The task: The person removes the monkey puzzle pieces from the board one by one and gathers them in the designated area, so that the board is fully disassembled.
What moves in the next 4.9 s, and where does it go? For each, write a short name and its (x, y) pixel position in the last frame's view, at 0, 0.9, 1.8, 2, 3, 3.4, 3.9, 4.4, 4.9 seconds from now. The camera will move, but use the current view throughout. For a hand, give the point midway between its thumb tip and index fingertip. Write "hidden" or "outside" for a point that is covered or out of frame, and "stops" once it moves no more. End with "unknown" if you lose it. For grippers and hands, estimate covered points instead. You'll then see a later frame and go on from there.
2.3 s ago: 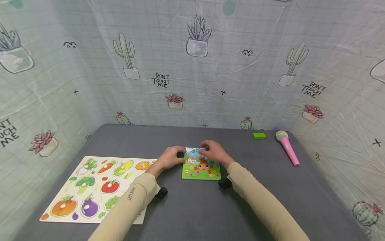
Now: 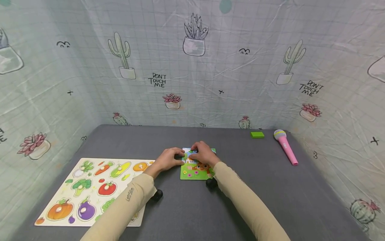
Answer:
sky and leaves corner puzzle piece: (188, 153) (188, 152) (221, 141) (224, 143) stops
right hand: (189, 154) (188, 152) (222, 141) (225, 141) (225, 147) (224, 147) (222, 145) (200, 150) (193, 155)

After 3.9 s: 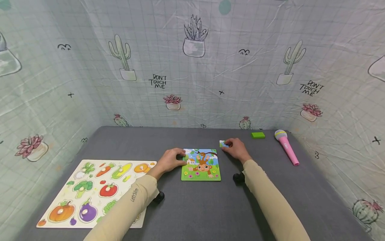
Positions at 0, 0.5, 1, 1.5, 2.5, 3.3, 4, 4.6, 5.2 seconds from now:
sky and monkey legs puzzle piece: (200, 155) (200, 155) (200, 155) (200, 155) (199, 153) (201, 152) (214, 150) (233, 144) (236, 144)
right hand: (223, 146) (200, 151) (194, 156) (193, 156) (197, 155) (197, 153) (208, 151) (233, 144) (236, 144)

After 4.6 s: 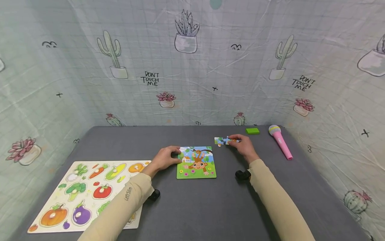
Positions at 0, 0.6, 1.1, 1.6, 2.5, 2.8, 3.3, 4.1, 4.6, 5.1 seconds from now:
right hand: (228, 140) (230, 141) (233, 141) (233, 142) (205, 152) (203, 155) stops

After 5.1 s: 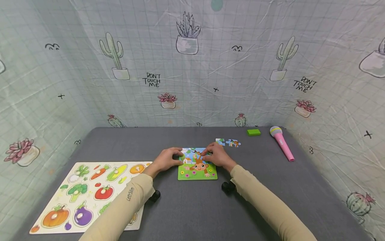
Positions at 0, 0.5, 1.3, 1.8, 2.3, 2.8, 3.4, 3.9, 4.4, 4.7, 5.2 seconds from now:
sky and branch corner puzzle piece: (208, 153) (208, 153) (214, 150) (237, 141) (248, 141) stops
right hand: (202, 158) (203, 155) (210, 152) (234, 142) (248, 142) (248, 144) (247, 145) (244, 141) (195, 158) (186, 162) (186, 162)

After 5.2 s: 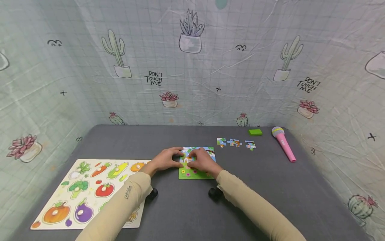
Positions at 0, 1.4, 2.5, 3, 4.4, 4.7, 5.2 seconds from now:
little house puzzle piece: (187, 161) (188, 162) (211, 153) (225, 152) stops
right hand: (187, 161) (186, 164) (211, 154) (225, 152) (223, 153) (220, 151) (201, 157)

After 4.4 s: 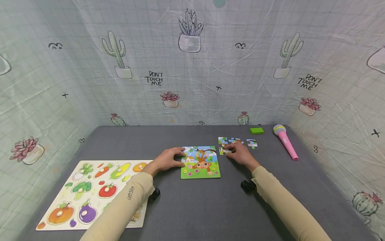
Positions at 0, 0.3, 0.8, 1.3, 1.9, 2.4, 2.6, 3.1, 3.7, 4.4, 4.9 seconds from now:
monkey face puzzle piece: hidden hidden (200, 161) (200, 161) (200, 161) (200, 161) (200, 161) (200, 160) (200, 159) (208, 156) (225, 151)
right hand: (224, 152) (222, 150) (202, 156) (198, 161) (197, 161) (197, 161) (196, 162) (196, 161) (196, 160) (204, 155) (221, 150)

